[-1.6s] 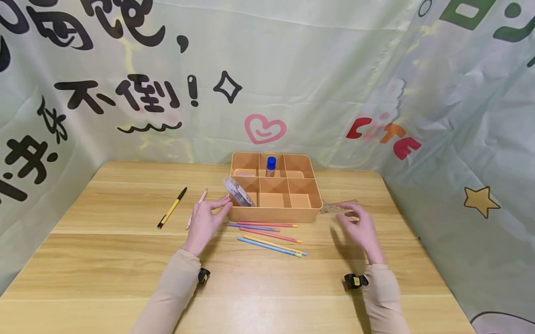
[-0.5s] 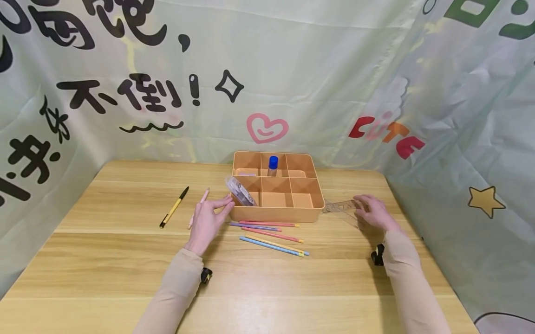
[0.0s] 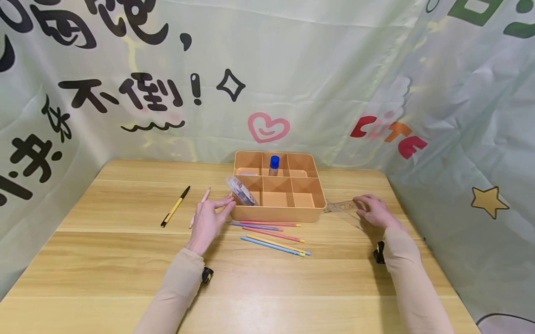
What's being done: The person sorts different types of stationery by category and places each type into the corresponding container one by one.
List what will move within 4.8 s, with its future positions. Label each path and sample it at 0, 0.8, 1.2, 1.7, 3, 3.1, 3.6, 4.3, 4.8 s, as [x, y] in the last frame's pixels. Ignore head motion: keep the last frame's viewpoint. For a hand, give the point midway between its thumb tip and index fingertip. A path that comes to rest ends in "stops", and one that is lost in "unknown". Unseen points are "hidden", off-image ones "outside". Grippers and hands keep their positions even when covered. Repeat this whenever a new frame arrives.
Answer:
clear patterned ruler: [344, 206] [345, 209] [345, 206] [350, 196] [347, 179] [346, 177] [336, 168] [324, 162] [317, 164]
right hand: [361, 206] [366, 217] [366, 218] [372, 207] [370, 188] [368, 185] [358, 172] [348, 155] [339, 155]

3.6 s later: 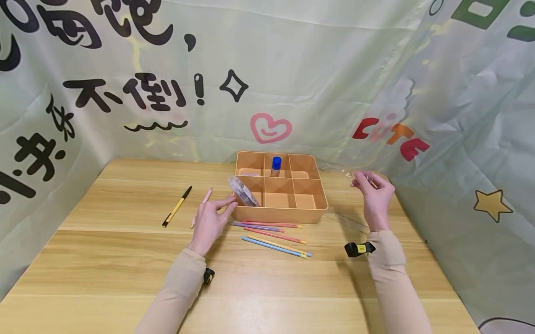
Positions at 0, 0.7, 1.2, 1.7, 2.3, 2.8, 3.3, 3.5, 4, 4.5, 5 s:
clear patterned ruler: [339, 170] [327, 164] [319, 165] [314, 167] [312, 172] stops
right hand: [361, 173] [350, 157] [341, 156] [332, 159] [330, 162] [343, 171] [348, 182] [348, 187] [353, 200] [355, 214] [361, 226]

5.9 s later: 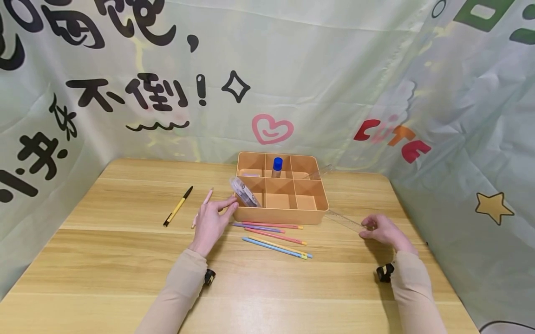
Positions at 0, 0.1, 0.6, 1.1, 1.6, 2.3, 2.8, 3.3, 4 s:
clear ruler with small dark mark: [349, 221] [349, 221] [348, 221] [349, 220] [351, 217] [358, 205] [360, 192] [354, 183] [344, 172]
right hand: [367, 232] [368, 232] [369, 232] [370, 234] [371, 229] [385, 211] [389, 197] [386, 186] [374, 169]

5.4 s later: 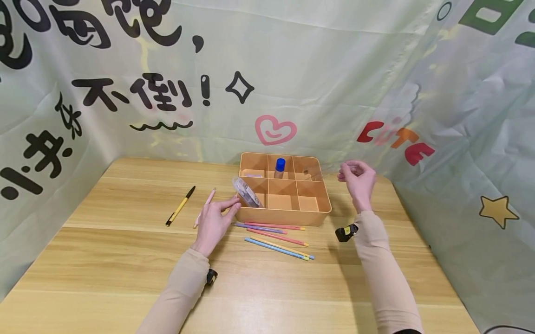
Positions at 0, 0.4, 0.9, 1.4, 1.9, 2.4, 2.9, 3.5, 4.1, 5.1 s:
left hand: [243, 201] [243, 201] [243, 201] [243, 201] [243, 202] [243, 201] [243, 202] [242, 201] [241, 200] [205, 208]
right hand: [348, 164] [342, 164] [338, 164] [344, 176] [339, 186] [337, 193] [334, 201] [326, 206] stops

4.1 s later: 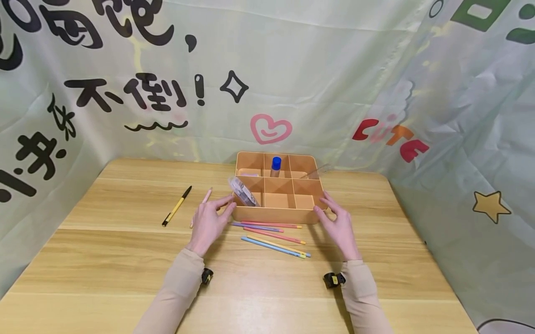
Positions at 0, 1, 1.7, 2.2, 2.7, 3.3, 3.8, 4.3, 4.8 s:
pink pen: [202, 204] [202, 204] [202, 204] [201, 207] [202, 207] [201, 206] [199, 206] [195, 199] [191, 189]
left hand: [237, 200] [202, 207] [198, 216] [199, 218] [200, 220] [197, 220] [195, 216] [190, 204] [185, 191]

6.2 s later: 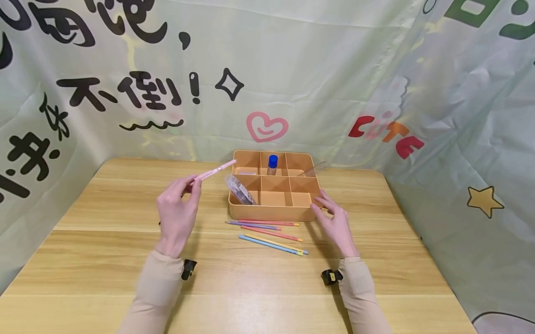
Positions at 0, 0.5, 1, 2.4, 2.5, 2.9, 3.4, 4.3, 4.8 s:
pink pen: [213, 172] [239, 185] [253, 194] [262, 198] [262, 198] [263, 199] stops
left hand: [202, 178] [231, 190] [247, 198] [265, 199] [264, 199] [266, 199] [267, 201] [255, 198] [234, 196]

